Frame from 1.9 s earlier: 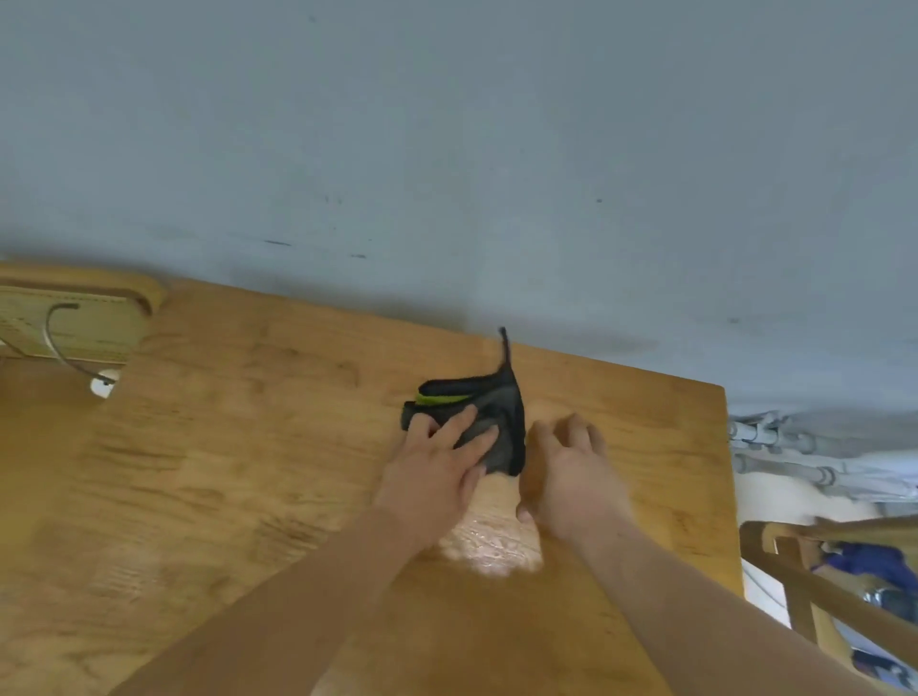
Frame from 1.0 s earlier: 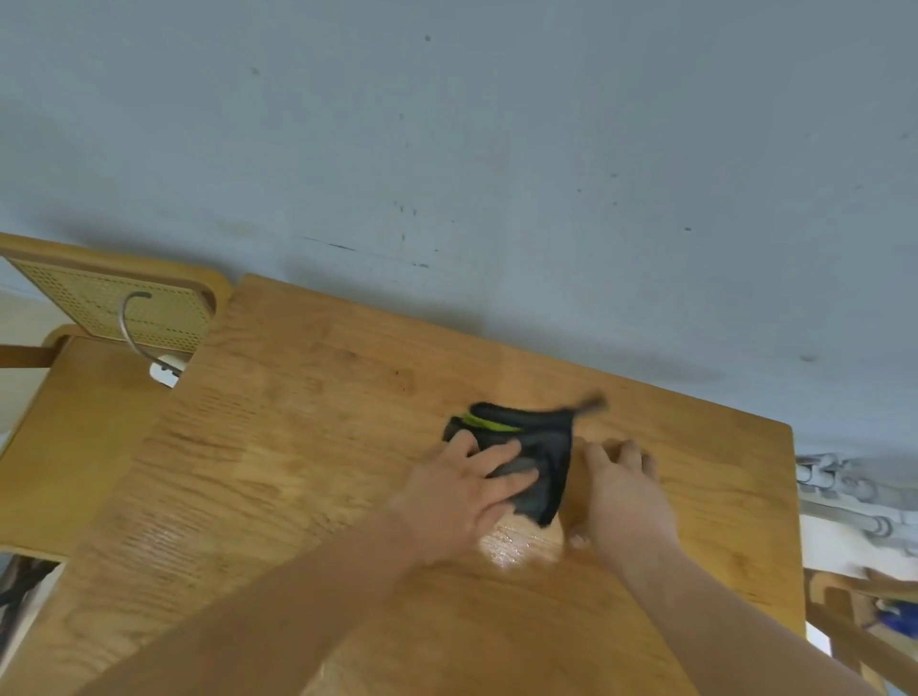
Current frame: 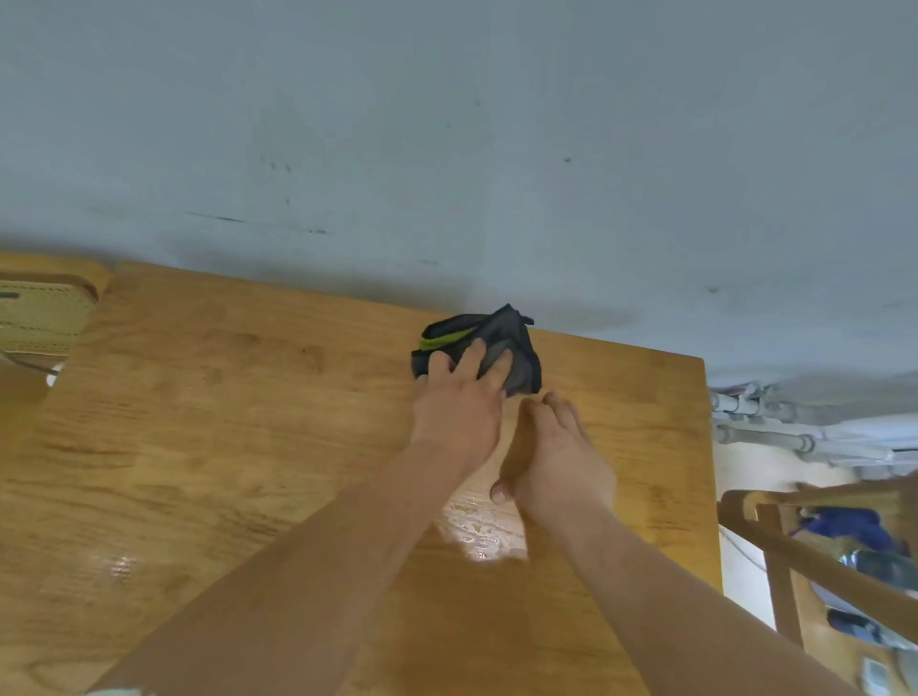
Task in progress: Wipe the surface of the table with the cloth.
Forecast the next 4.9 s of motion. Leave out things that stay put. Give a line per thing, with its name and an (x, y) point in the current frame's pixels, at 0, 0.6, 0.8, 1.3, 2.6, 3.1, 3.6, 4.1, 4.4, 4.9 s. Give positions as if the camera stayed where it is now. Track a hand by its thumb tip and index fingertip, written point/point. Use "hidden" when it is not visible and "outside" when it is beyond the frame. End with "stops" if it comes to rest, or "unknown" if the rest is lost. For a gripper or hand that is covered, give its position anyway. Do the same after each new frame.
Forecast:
dark gray and green cloth: (480, 350) (633, 597) outside outside outside outside outside outside outside outside
left hand: (497, 389)/(502, 345) (654, 671)/(665, 608) outside outside outside outside outside outside outside outside
right hand: (497, 492)/(523, 403) outside outside outside outside outside outside outside outside outside

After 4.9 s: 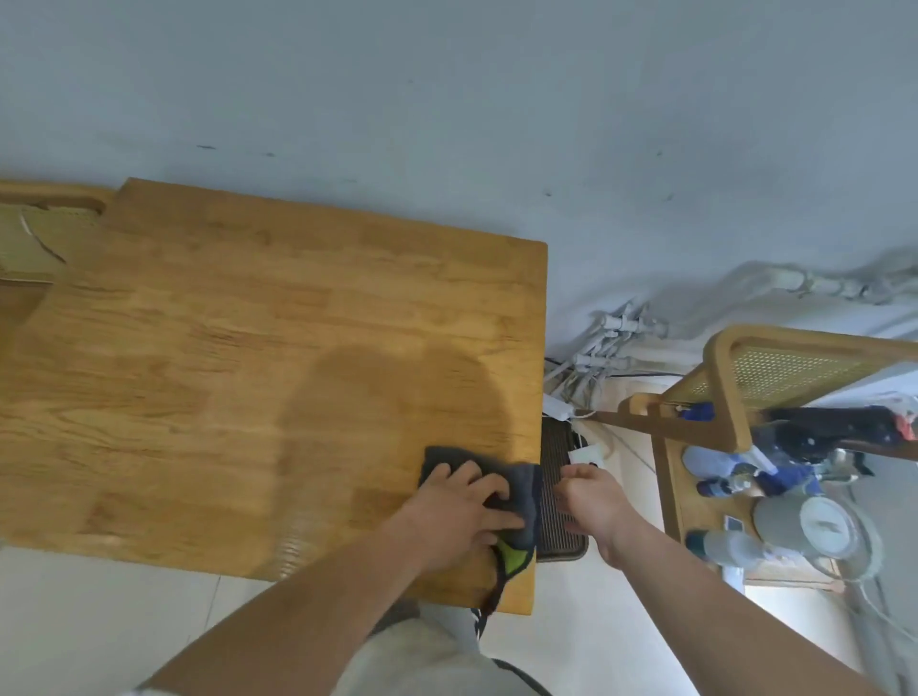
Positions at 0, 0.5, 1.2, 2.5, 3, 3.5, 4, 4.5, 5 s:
dark gray and green cloth: (483, 497) (498, 379) (479, 240) (391, 457) (351, 525) (260, 518) (164, 498) (337, 440) (352, 387)
left hand: (500, 525)/(522, 508) (500, 406)/(520, 403) (499, 256)/(512, 245) (395, 491)/(419, 475) (358, 560)/(386, 534) (243, 572)/(284, 534) (169, 530)/(200, 509) (340, 468)/(373, 452) (354, 414)/(378, 399)
right hand: (566, 495)/(558, 477) (550, 401)/(543, 388) (487, 342)/(538, 319) (479, 471)/(480, 454) (425, 519)/(427, 494) (324, 487)/(342, 454) (270, 470)/(307, 444) (391, 470)/(431, 414) (393, 476)/(443, 413)

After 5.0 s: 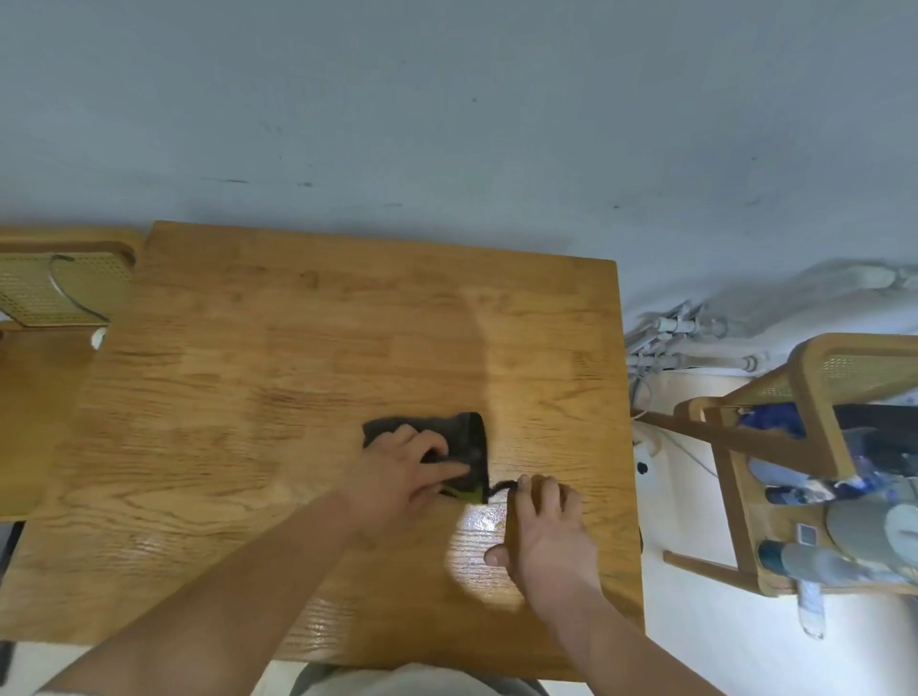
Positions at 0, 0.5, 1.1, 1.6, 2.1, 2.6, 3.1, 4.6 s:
dark gray and green cloth: (430, 452) (416, 469) (212, 411) (295, 373) (421, 322) (418, 268) (244, 263) (149, 344)
left hand: (437, 482)/(459, 462) (412, 510)/(441, 485) (227, 452)/(245, 417) (318, 404)/(337, 360) (440, 355)/(466, 326) (437, 291)/(455, 269) (273, 273)/(267, 252) (168, 379)/(185, 345)
right hand: (485, 545)/(527, 469) (486, 552)/(522, 474) (345, 497)/(367, 430) (418, 430)/(455, 368) (496, 374)/(506, 326) (449, 349)/(466, 308) (439, 349)/(466, 307) (238, 387)/(262, 326)

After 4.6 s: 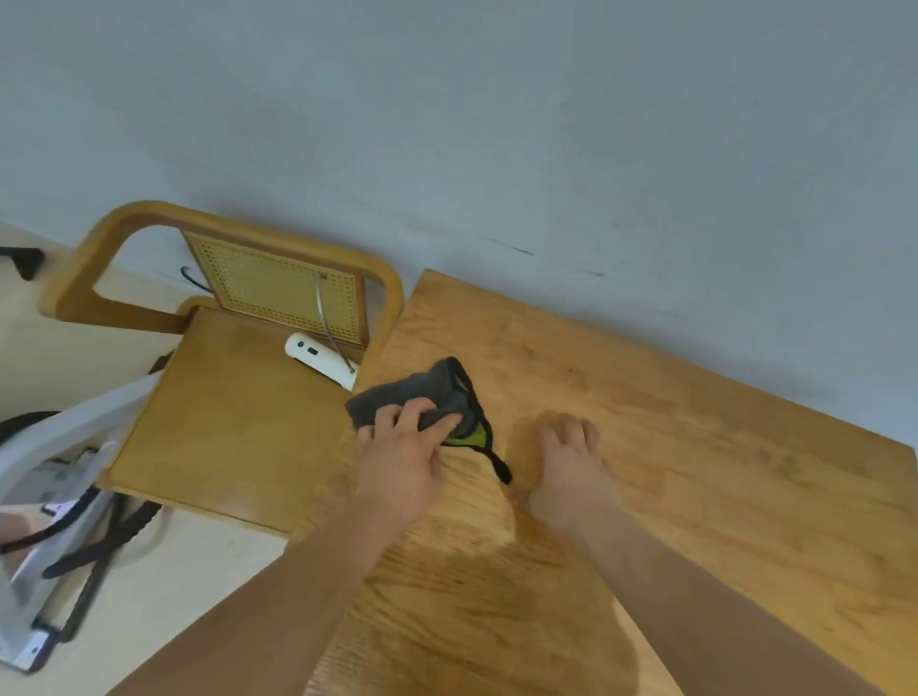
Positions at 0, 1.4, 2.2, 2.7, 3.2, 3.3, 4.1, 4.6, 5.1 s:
dark gray and green cloth: (422, 409) (377, 417) (497, 695) (287, 625) (292, 555) (304, 513) (296, 521) (390, 348) (416, 309)
left hand: (433, 454)/(457, 420) (385, 454)/(402, 424) outside (307, 664)/(321, 617) (283, 598)/(291, 546) (301, 552)/(314, 502) (292, 549)/(288, 501) (385, 384)/(393, 334) (401, 334)/(417, 299)
right hand: (515, 491)/(539, 423) (490, 474)/(520, 372) (548, 692)/outside (406, 680)/(415, 692) (324, 552)/(325, 559) (331, 541)/(334, 546) (337, 510)/(348, 474) (454, 405)/(475, 352) (471, 409)/(496, 315)

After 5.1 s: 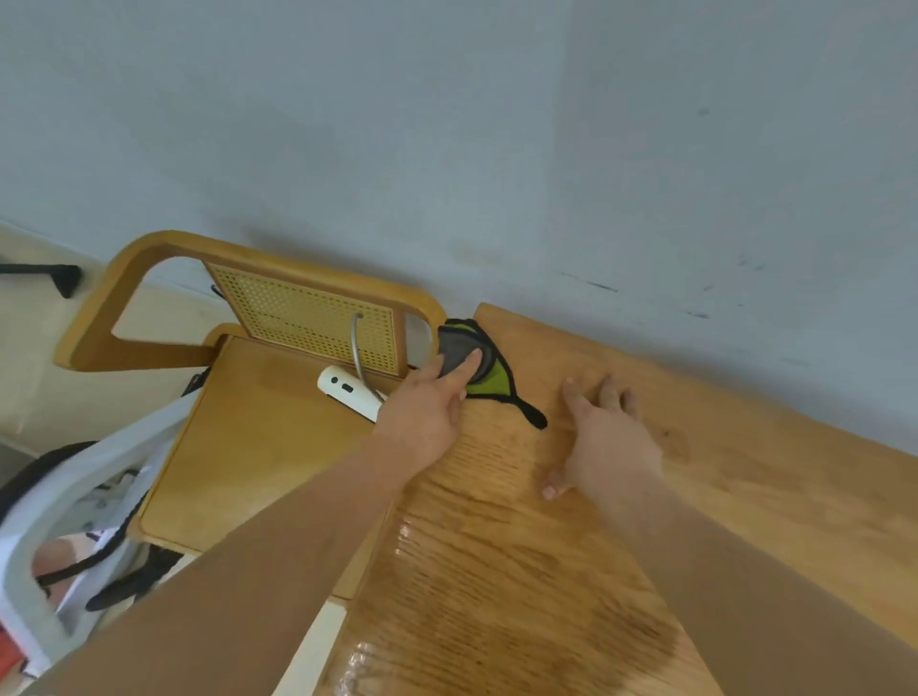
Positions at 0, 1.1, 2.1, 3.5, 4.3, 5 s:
dark gray and green cloth: (472, 360) (519, 316) (620, 368) (672, 376) (700, 380) (698, 374)
left hand: (454, 390)/(473, 347) (547, 312)/(535, 337) (639, 394)/(650, 367) (696, 374)/(678, 356) (730, 378)/(699, 369) (726, 373)/(693, 370)
right hand: (546, 493)/(572, 368) (544, 490)/(572, 367) (686, 485)/(729, 390) (819, 526)/(822, 431) (857, 558)/(881, 439) (858, 559)/(885, 436)

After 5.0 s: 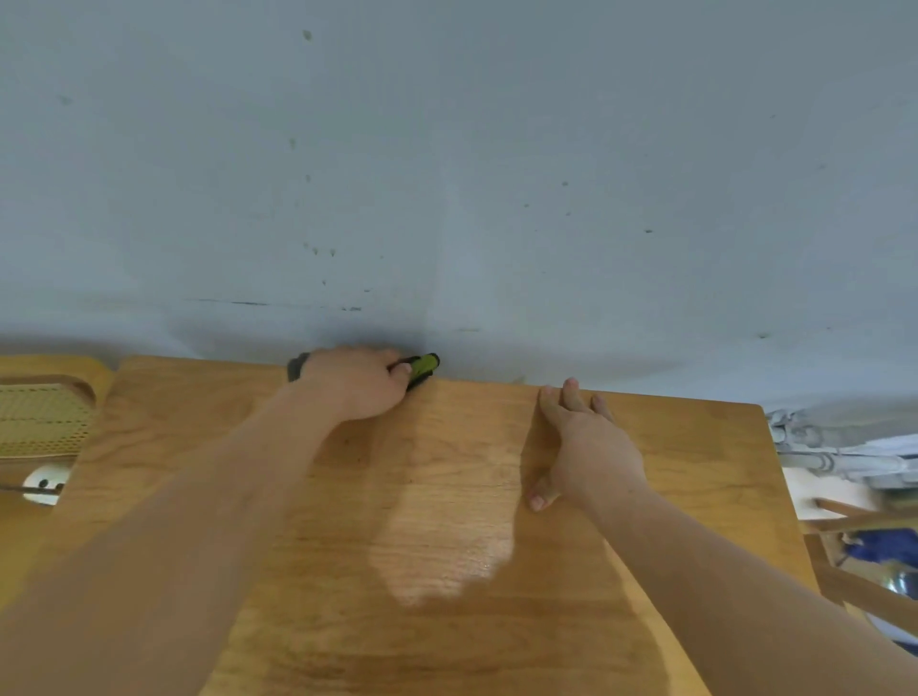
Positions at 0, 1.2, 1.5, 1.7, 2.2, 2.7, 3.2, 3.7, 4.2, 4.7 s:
dark gray and green cloth: (390, 367) (628, 401) (544, 389) (615, 392) (733, 422) (775, 489) (735, 399) (778, 509) (750, 408) (780, 524)
left hand: (404, 360)/(395, 363) (653, 412)/(648, 380) (559, 381)/(549, 373) (634, 386)/(619, 384) (782, 442)/(761, 430) (745, 502)/(716, 420) (718, 554)/(691, 415) stops
right hand: (539, 508)/(550, 380) (726, 511)/(723, 412) (721, 506)/(725, 407) (716, 504)/(727, 404) (869, 474)/(846, 452) (784, 467)/(778, 455) (738, 379)/(737, 394) (776, 508)/(775, 518) (755, 407)/(751, 413) (783, 526)/(785, 533)

